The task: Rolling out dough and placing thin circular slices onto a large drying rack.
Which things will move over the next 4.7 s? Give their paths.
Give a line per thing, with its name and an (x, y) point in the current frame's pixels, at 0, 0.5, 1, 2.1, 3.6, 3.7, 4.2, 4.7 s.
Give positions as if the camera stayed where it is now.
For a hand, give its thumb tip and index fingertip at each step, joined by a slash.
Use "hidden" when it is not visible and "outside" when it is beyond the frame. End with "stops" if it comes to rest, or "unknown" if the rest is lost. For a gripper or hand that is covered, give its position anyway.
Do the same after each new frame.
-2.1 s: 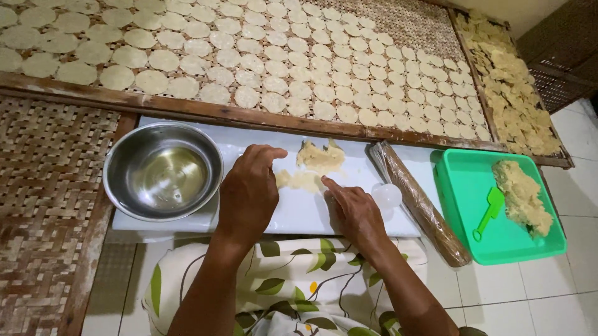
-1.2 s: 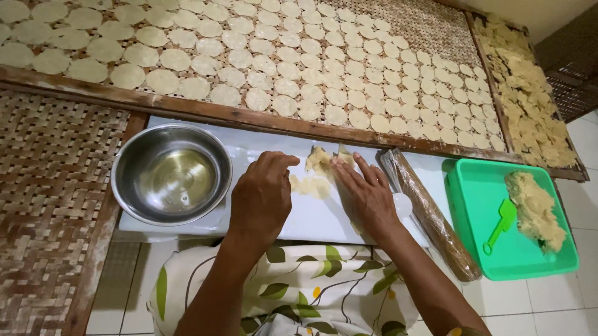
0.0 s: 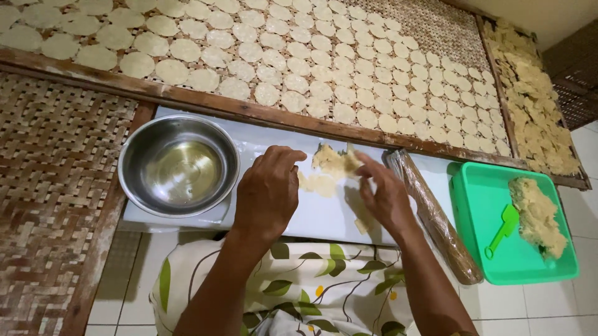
right hand: (366, 181)/(358, 152) (326, 195)/(317, 170) (335, 190)/(326, 158) (334, 181)/(320, 160) (328, 185)/(328, 178) (330, 184)/(327, 177) (331, 186)/(329, 182) (339, 191)/(335, 190)

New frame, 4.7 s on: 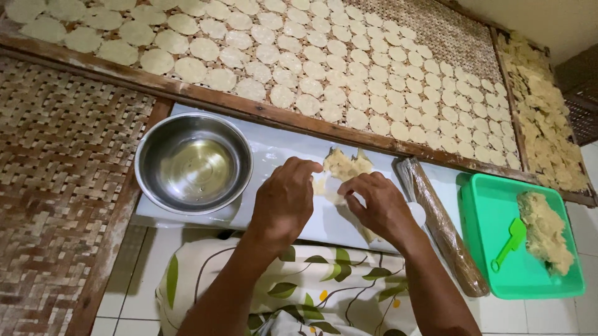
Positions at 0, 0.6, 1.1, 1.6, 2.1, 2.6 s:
thin round dough slice: (335, 191) (339, 185) (353, 167) (368, 184) (378, 177) (372, 183)
left hand: (308, 179)/(321, 169) (313, 166)/(322, 159) (322, 159)/(333, 141) (350, 172)/(346, 147) (358, 165)/(353, 140) (356, 165)/(348, 142)
right hand: (350, 198)/(346, 196) (355, 198)/(346, 196) (371, 201)/(372, 174) (367, 187)/(383, 147) (384, 170)/(367, 155) (363, 187)/(366, 175)

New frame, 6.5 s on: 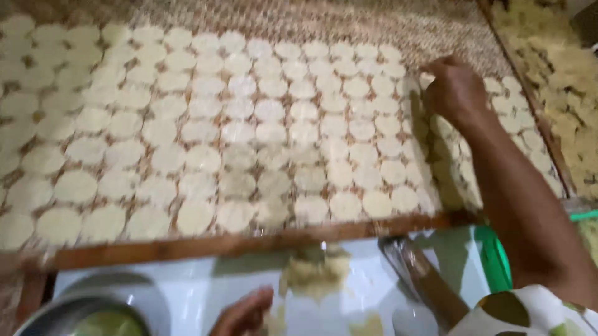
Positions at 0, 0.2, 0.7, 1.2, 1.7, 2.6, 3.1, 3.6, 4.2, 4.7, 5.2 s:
ragged lump of dough: (315, 273) (315, 273) (303, 273) (287, 332) outside outside outside outside outside (286, 326) (296, 325)
small flat dough scrap: (367, 326) (367, 326) (367, 326) (367, 326) (367, 326) (367, 326) (367, 326) outside outside hidden hidden
left hand: (250, 325)/(262, 291) (241, 326)/(254, 283) (245, 331)/(259, 286) outside/(252, 292) outside/(258, 306) outside/(260, 332) outside/(259, 331) outside/(263, 331) outside/(259, 332) outside/(262, 333) outside/(262, 325)
right hand: (431, 89)/(423, 73) (452, 137)/(430, 123) (332, 276)/(328, 251) outside/(308, 335) outside/(355, 312) outside (297, 290)/(293, 288) (375, 335)/(366, 319) outside (303, 324)/(304, 325) (381, 310)/(367, 297)

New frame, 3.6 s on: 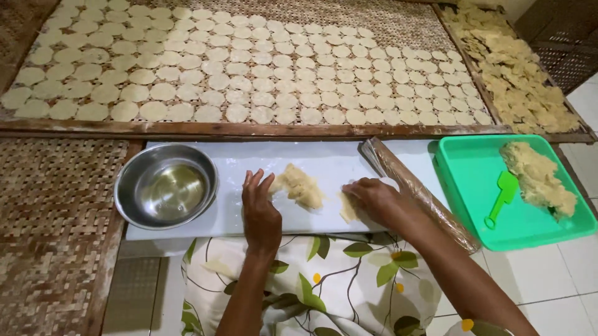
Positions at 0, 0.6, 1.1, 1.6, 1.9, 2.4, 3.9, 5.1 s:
left hand: (264, 198)/(275, 176) (261, 199)/(272, 176) (262, 199)/(274, 176) (262, 199)/(274, 176) (261, 198)/(275, 176) (260, 199)/(273, 176) (260, 199)/(272, 176) (266, 194)/(268, 160)
right hand: (354, 203)/(348, 192) (350, 196)/(347, 197) (302, 177)/(302, 177) (357, 175)/(348, 173) (328, 190)/(322, 189) (345, 185)/(336, 179) (306, 197)/(290, 178) (405, 201)/(408, 168)

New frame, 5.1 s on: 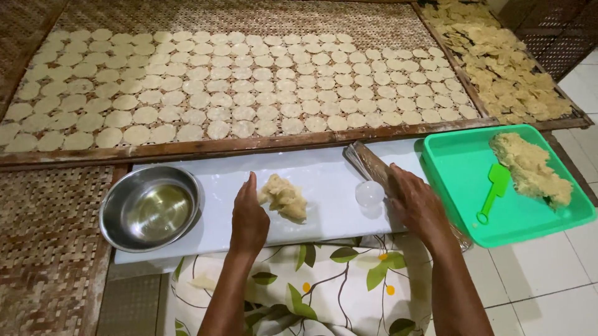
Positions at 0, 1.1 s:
ragged lump of dough: (284, 198) (299, 200)
small translucent plastic cup cutter: (370, 194) (399, 166)
left hand: (254, 209)/(253, 175) (287, 191)/(293, 169)
right hand: (395, 203)/(393, 169) (395, 171)/(395, 149)

